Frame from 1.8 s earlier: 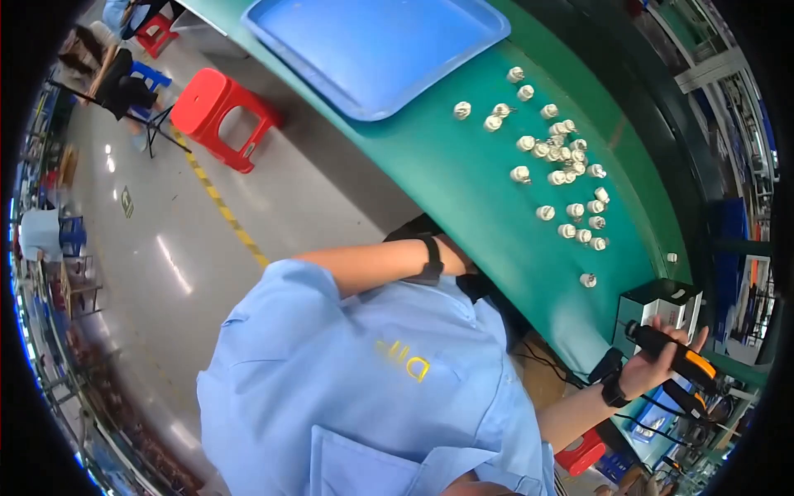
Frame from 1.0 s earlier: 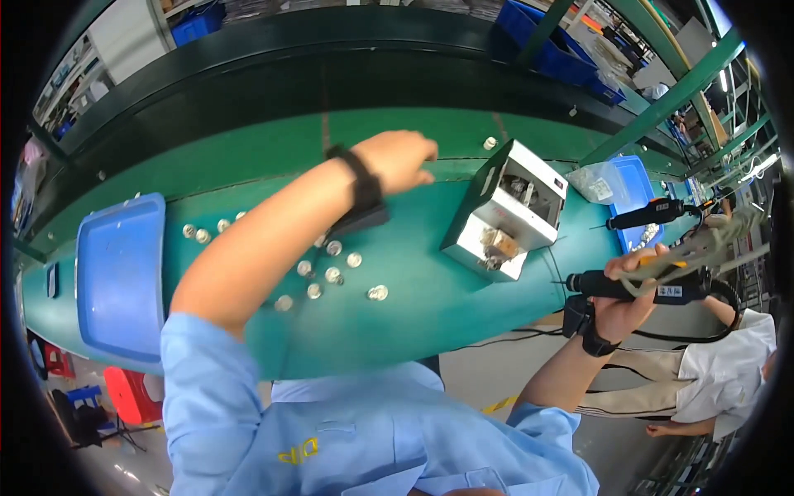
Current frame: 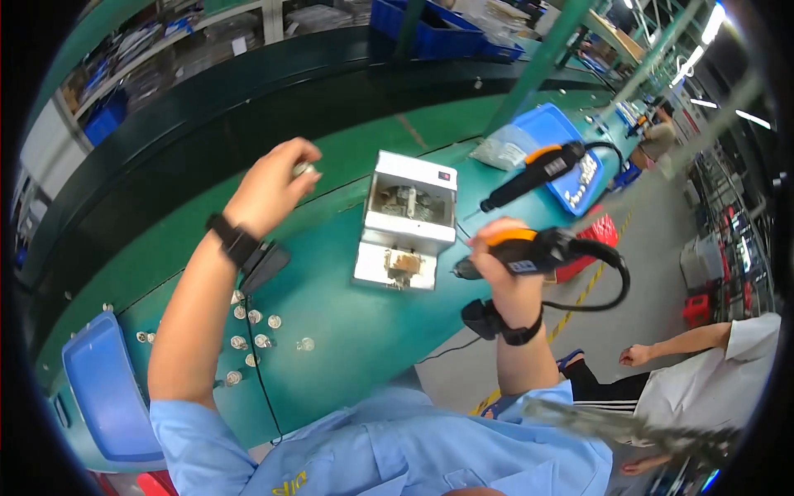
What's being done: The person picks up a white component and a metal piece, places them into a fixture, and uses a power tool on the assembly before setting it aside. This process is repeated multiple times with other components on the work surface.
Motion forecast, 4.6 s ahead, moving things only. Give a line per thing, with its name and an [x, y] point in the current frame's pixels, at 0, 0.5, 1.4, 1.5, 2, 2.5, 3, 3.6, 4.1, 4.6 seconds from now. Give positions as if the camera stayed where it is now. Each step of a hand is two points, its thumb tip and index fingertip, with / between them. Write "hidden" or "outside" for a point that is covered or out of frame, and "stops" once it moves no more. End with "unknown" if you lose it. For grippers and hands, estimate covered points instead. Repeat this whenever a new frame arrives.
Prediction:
black and orange electric screwdriver: [519, 255] [420, 324] [295, 372] stops
white ceramic lamp socket: [301, 169] [360, 373] [332, 365] [313, 365] [273, 372] hidden hidden hidden hidden hidden
white ceramic lamp socket: hidden hidden hidden hidden hidden [570, 97] [549, 107] [568, 93] [593, 75] [694, 229]
white ceramic lamp socket: [478, 84] [478, 84] [478, 84] [478, 84] [478, 84] [478, 84] [478, 84] [491, 80] [563, 87] [653, 267]
left hand: [315, 179]/[313, 162] [350, 371]/[364, 354] [326, 367]/[331, 355] [310, 369]/[313, 358] [282, 375]/[267, 360] [353, 302]/[327, 278] [421, 383]/[395, 376] [464, 436]/[442, 439] [492, 354]/[474, 356] [500, 424]/[478, 422]
right hand: [477, 253]/[489, 236] [385, 331]/[391, 294] [450, 344]/[453, 323] [467, 319]/[469, 303] [578, 232]/[569, 222] [577, 116]/[575, 112] [548, 106]/[548, 100] [506, 76]/[505, 74] [586, 75]/[586, 67] [684, 248]/[678, 242]

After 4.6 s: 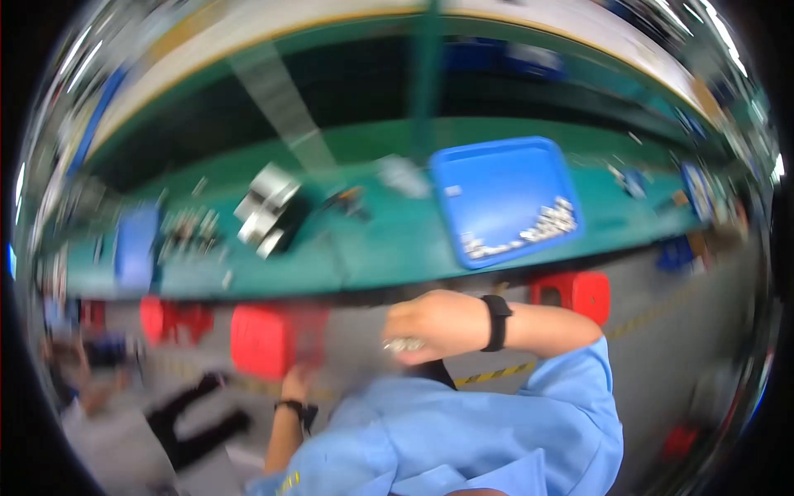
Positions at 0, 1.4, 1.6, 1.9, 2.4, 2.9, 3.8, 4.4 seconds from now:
white ceramic lamp socket: [393, 345] hidden [250, 228] hidden hidden hidden hidden hidden
white ceramic lamp socket: hidden [211, 184] [211, 184] [211, 184] [211, 184] [211, 184] [189, 207] [178, 220]
left hand: [312, 377]/[304, 365] [148, 318]/[143, 310] [149, 270]/[146, 258] [209, 269]/[212, 258] [242, 283]/[244, 275] [208, 272]/[204, 262] [271, 163]/[276, 157] [175, 221]/[177, 215]
right hand: [404, 355]/[396, 341] [243, 236]/[243, 226] [243, 232]/[240, 218] [251, 233]/[253, 216] [262, 260]/[255, 244] [253, 253]/[257, 239] [255, 228]/[251, 218] [248, 220]/[245, 211]

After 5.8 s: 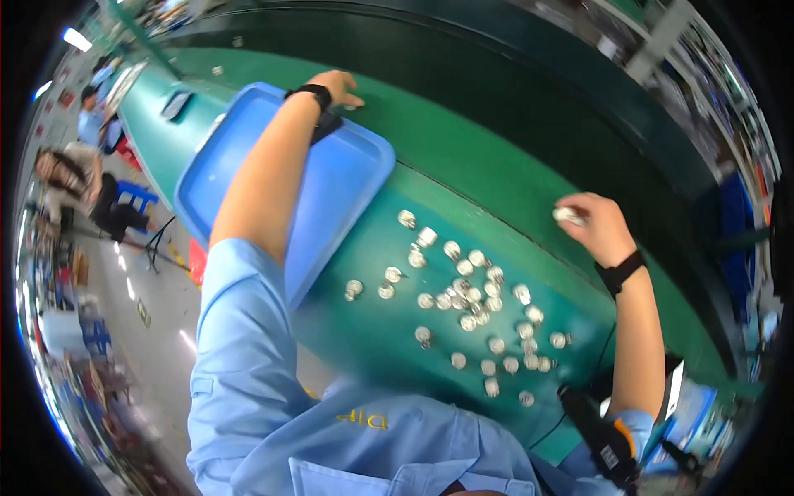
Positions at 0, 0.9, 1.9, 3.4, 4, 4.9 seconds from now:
black and orange electric screwdriver: [602, 440] [602, 440] [619, 471] [614, 431] [614, 448] [615, 415]
white ceramic lamp socket: [564, 215] [546, 295] stops
white ceramic lamp socket: [329, 165] [366, 250] stops
left hand: [350, 104]/[346, 90] [356, 237]/[367, 227] [568, 462]/[596, 438] [579, 451]/[612, 417] [588, 461]/[623, 448] [575, 451]/[594, 417]
right hand: [568, 222]/[565, 207] [626, 386]/[643, 345] [591, 486]/[641, 446] unknown

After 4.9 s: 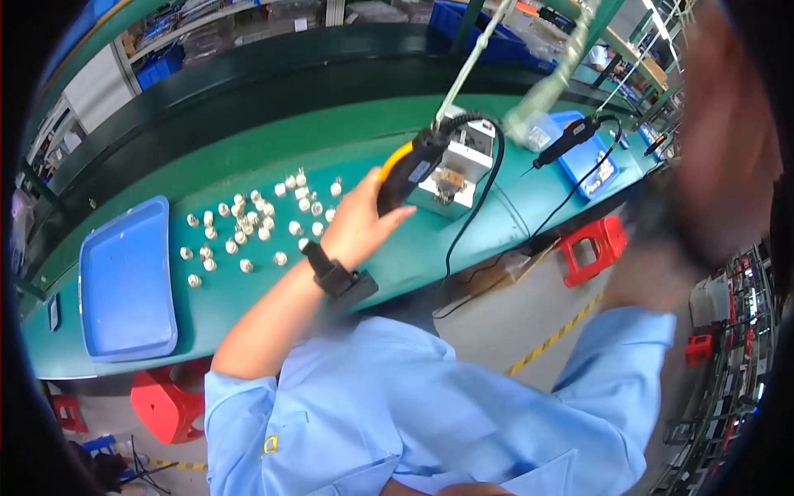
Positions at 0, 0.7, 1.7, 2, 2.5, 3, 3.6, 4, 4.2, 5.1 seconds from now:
black and orange electric screwdriver: [409, 169] [529, 211] [529, 214] [547, 189] [530, 178] [520, 168] [478, 189] [447, 185] [444, 191] [527, 173]
white ceramic lamp socket: [364, 242] [364, 242] [378, 252] [378, 251] [375, 253] [376, 255] [390, 250] [392, 253] [394, 253] [378, 262]
left hand: [415, 215]/[396, 186] [375, 247]/[371, 226] [374, 258]/[378, 245] [375, 255]/[382, 241] [382, 254]/[383, 236] [381, 253]/[383, 237] [387, 250]/[388, 233] [388, 251]/[388, 239] stops
right hand: [594, 216]/[573, 158] [534, 207]/[524, 172] [514, 192]/[508, 191] [557, 158]/[537, 155] [528, 148]/[507, 141] [500, 147]/[482, 141] [469, 156]/[449, 153] [408, 166]/[409, 165] [397, 176]/[401, 171] [518, 145]/[500, 142]

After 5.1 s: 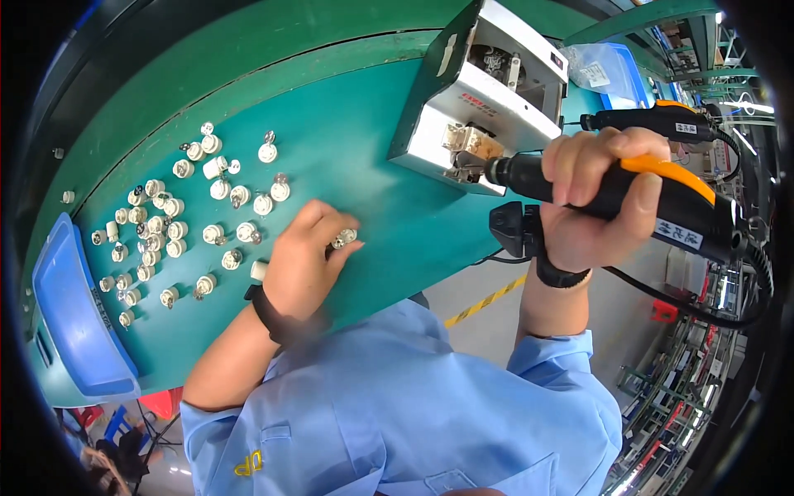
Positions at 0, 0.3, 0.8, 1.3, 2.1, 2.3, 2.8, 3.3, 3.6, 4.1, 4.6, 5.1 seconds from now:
black and orange electric screwdriver: [627, 196] [623, 168] [479, 260] [406, 283] [553, 254] [570, 253] [639, 207] [619, 125] [554, 203] [444, 252] [553, 250] [618, 186]
white ceramic lamp socket: [345, 237] [343, 240] [370, 226] [383, 227] [242, 56] stops
white ceramic lamp socket: [68, 196] [68, 196] [68, 196] [68, 196] [68, 196] [124, 209] [344, 248] [346, 243] [347, 241] [321, 246] [341, 238] [366, 232]
left hand: [355, 247]/[353, 228] [356, 248]/[355, 228] [362, 242]/[365, 221] [362, 245]/[368, 222] [185, 67]/[175, 49] [120, 122]/[108, 116] [338, 246]/[340, 230] [356, 240]/[363, 224] [368, 238]/[375, 219] [373, 242]/[372, 224] stops
right hand: [666, 188]/[623, 142] [646, 159]/[599, 131] [503, 269]/[471, 202] [380, 297]/[385, 225] [597, 260]/[571, 199] [612, 260]/[586, 206] [671, 208]/[638, 155] [640, 105]/[591, 89] [598, 166]/[542, 136] [408, 253]/[403, 194] [611, 281]/[546, 194] [660, 179]/[612, 132]

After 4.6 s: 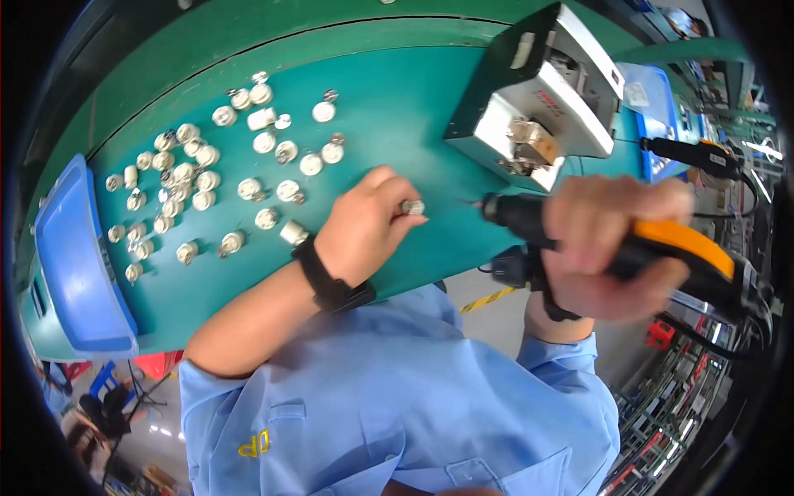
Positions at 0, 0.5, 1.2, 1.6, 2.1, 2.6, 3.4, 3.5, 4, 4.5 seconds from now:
black and orange electric screwdriver: [627, 244] [667, 202] [598, 236] [541, 249] [655, 262] [666, 264] [678, 203] [681, 188] [605, 253] [542, 247]
white ceramic lamp socket: [412, 207] [414, 207] [418, 206] [413, 209] hidden hidden [161, 22] [161, 22] [161, 22] hidden
white ceramic lamp socket: [105, 57] [105, 57] [105, 57] [105, 57] [105, 57] [179, 97] [397, 221] [397, 222] [408, 214] [398, 216]
left hand: [413, 220]/[417, 202] [415, 221]/[417, 205] [415, 218]/[426, 196] [415, 219]/[427, 199] [388, 147]/[395, 132] outside [396, 231]/[409, 213] [398, 231]/[408, 213] [411, 221]/[413, 201] [411, 224]/[413, 204]
right hand: [668, 276]/[626, 196] [700, 202]/[669, 154] [649, 234]/[592, 174] [527, 254]/[502, 193] [713, 303]/[699, 240] [702, 292]/[690, 240] [692, 195]/[661, 154] [695, 173]/[659, 139] [664, 255]/[620, 187] [530, 251]/[519, 181]

